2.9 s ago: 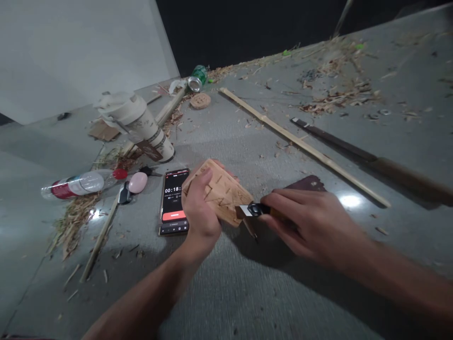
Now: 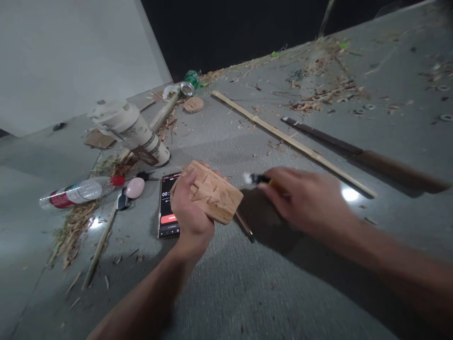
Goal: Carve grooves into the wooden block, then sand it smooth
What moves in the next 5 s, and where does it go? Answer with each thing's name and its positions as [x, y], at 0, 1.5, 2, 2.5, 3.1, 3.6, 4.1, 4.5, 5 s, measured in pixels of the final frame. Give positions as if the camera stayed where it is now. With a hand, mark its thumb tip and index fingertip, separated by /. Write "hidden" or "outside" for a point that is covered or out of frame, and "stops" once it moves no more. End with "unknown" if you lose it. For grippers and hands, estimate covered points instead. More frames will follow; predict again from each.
carved wooden block: [211, 192] [217, 196] [217, 196] [212, 193] [213, 194] [219, 198] [221, 200] [228, 203] [226, 202]
yellow utility knife: [273, 184] [282, 180] [257, 209] [272, 193] [261, 199] [272, 198] [267, 206] [292, 174] [268, 209]
left hand: [193, 170]/[205, 169] [204, 174]/[217, 176] [204, 173]/[215, 174] [199, 170]/[210, 172] [200, 168]/[213, 169] [211, 172]/[223, 174] [215, 172]/[225, 174] [223, 177]/[232, 180] [221, 175]/[229, 178]
right hand: [264, 184]/[269, 185] [274, 182]/[276, 179] [254, 215]/[257, 215] [265, 195]/[266, 192] [253, 203]/[258, 203] [262, 207]/[263, 200] [259, 208]/[259, 207] [283, 177]/[282, 173] [260, 213]/[260, 211]

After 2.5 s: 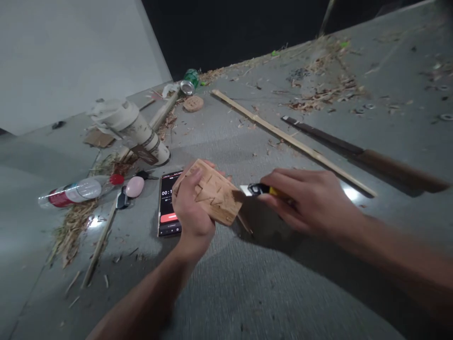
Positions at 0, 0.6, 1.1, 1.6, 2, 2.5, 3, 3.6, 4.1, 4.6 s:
carved wooden block: [212, 192] [213, 193] [219, 197] [221, 198] [228, 202] [226, 201] [222, 197] [218, 194] [191, 185] [218, 195]
yellow utility knife: [273, 192] [260, 198] [273, 196] [266, 205] [291, 173] [267, 208] [272, 199] [322, 141] [334, 148] [334, 148]
dark maroon sandpaper: [302, 174] [302, 174] [302, 174] [302, 174] [302, 174] [302, 174] [302, 174] [302, 174] [292, 216] [288, 188]
left hand: [199, 169]/[210, 171] [200, 166]/[213, 168] [211, 171]/[223, 173] [215, 170]/[225, 173] [223, 176]/[232, 179] [221, 173]/[229, 176] [211, 169]/[221, 171] [204, 168]/[214, 168] [171, 158]/[188, 157] [218, 165]/[225, 171]
right hand: [265, 193]/[266, 191] [253, 202]/[258, 202] [262, 206]/[263, 199] [259, 207]/[259, 206] [284, 175]/[282, 171] [260, 212]/[260, 210] [263, 203]/[264, 201] [319, 146]/[313, 137] [281, 203]/[288, 207] [287, 173]/[283, 174]

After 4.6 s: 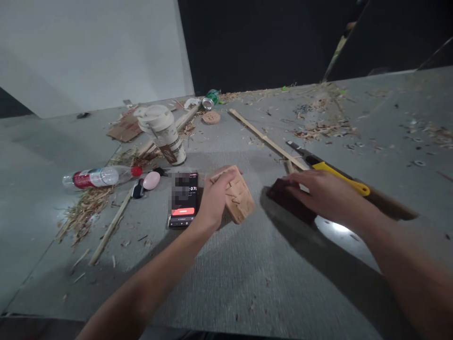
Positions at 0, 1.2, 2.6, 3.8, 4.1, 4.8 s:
carved wooden block: [234, 194] [253, 204] stops
dark maroon sandpaper: [290, 198] [286, 192] [292, 183] [284, 189] stops
left hand: [237, 170]/[240, 176] [249, 194]/[234, 179] [255, 198]/[240, 182] [232, 182]/[216, 174] [230, 181]/[215, 176] [244, 188]/[238, 177]
right hand: [289, 187]/[286, 188] [288, 183]/[294, 187] [287, 190]/[295, 194] [272, 197]/[286, 201] [271, 196]/[287, 202] [276, 198]/[277, 197]

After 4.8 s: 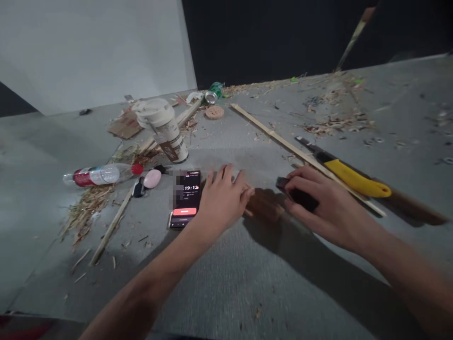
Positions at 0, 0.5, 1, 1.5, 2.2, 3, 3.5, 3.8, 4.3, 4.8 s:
carved wooden block: [260, 205] [263, 211] [262, 214] [262, 217] [261, 213] stops
dark maroon sandpaper: [298, 194] [286, 205] [312, 216] [285, 214] [275, 217] [269, 218] [274, 214] [280, 201] [280, 206] [274, 211]
left hand: [250, 189]/[243, 176] [270, 234]/[260, 185] [266, 242]/[265, 190] [263, 240]/[268, 193] [259, 238]/[267, 193] [260, 236]/[264, 191] [261, 234]/[262, 189] stops
right hand: [286, 201]/[286, 199] [284, 214]/[271, 209] [299, 205]/[289, 205] [286, 231]/[269, 222] [283, 230]/[277, 238] [281, 228]/[275, 238] [284, 225]/[275, 233] [284, 222]/[278, 232] [288, 216]/[278, 222] [280, 223]/[267, 227]

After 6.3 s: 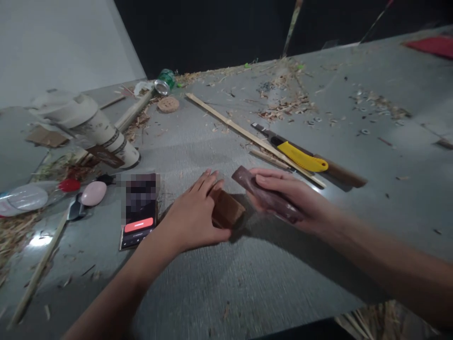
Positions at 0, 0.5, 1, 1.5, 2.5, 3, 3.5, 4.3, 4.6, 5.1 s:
dark maroon sandpaper: [265, 193] [248, 205] [242, 198] [243, 192] [260, 188] [263, 187] [257, 188] [248, 191] [235, 195] [243, 203]
right hand: [252, 179]/[246, 185] [253, 181]/[237, 188] [244, 205]/[243, 193] [250, 201]/[247, 183] [258, 190]/[239, 186] [250, 194]/[239, 191] [254, 195]/[246, 196] [247, 193]/[247, 193] [244, 206]/[228, 203] [248, 220]/[240, 220]

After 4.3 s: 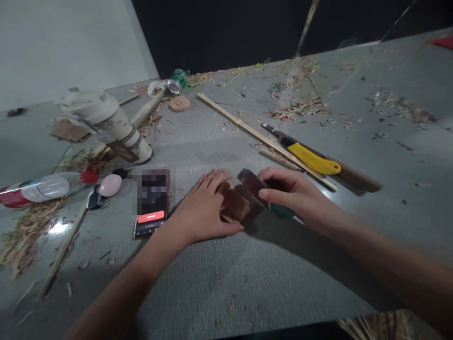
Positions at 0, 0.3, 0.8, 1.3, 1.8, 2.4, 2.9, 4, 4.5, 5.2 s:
carved wooden block: [235, 203] [233, 206] [231, 206] [231, 204] [232, 203] [230, 201] [229, 202] [225, 209] [235, 194] [234, 198]
dark maroon sandpaper: [258, 190] [244, 193] [252, 202] [251, 200] [254, 194] [256, 192] [248, 207] [248, 200] [261, 178] [264, 184]
left hand: [241, 231]/[236, 180] [239, 229]/[233, 180] [236, 225]/[232, 180] [240, 222]/[230, 180] [243, 226]/[230, 179] [236, 217]/[225, 184] [231, 219]/[230, 179] [232, 221]/[224, 182] [233, 205]/[239, 179] [231, 208]/[243, 176]
right hand: [257, 192]/[256, 192] [252, 204]/[237, 201] [257, 219]/[248, 219] [257, 216]/[243, 211] [259, 211]/[245, 206] [262, 201]/[247, 197] [257, 215]/[238, 207] [257, 208]/[243, 203] [262, 191]/[250, 184] [262, 192]/[250, 184]

